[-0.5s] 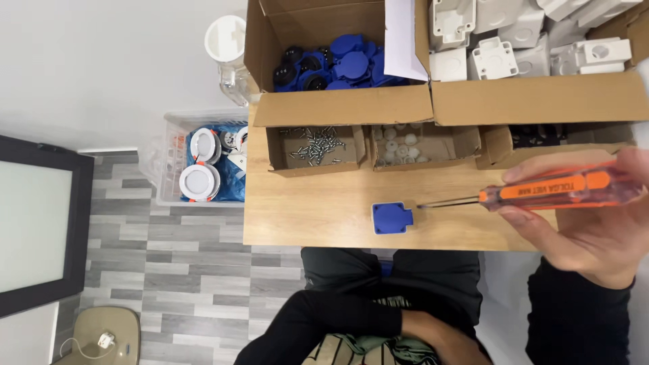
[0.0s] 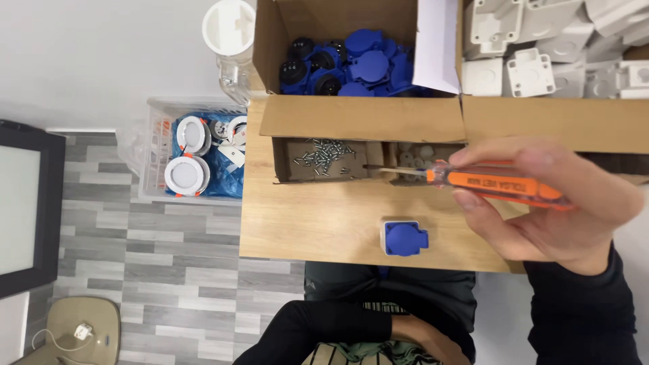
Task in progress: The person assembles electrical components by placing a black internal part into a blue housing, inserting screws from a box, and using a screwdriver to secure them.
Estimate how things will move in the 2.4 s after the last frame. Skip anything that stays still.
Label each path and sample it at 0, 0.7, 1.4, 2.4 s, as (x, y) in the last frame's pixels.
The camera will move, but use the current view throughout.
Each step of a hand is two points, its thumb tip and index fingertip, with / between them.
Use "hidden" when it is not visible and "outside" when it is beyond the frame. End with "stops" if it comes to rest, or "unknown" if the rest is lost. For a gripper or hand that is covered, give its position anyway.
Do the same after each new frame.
orange-handled screwdriver: (469, 179) (361, 162) (380, 157) outside
small silver screw: hidden hidden (294, 148) (398, 137)
left hand: outside (449, 348)/(455, 352) (417, 339)/(429, 326) (403, 143)/(405, 131)
right hand: (463, 190)/(484, 152) (368, 179)/(391, 173) (391, 176)/(402, 158) outside

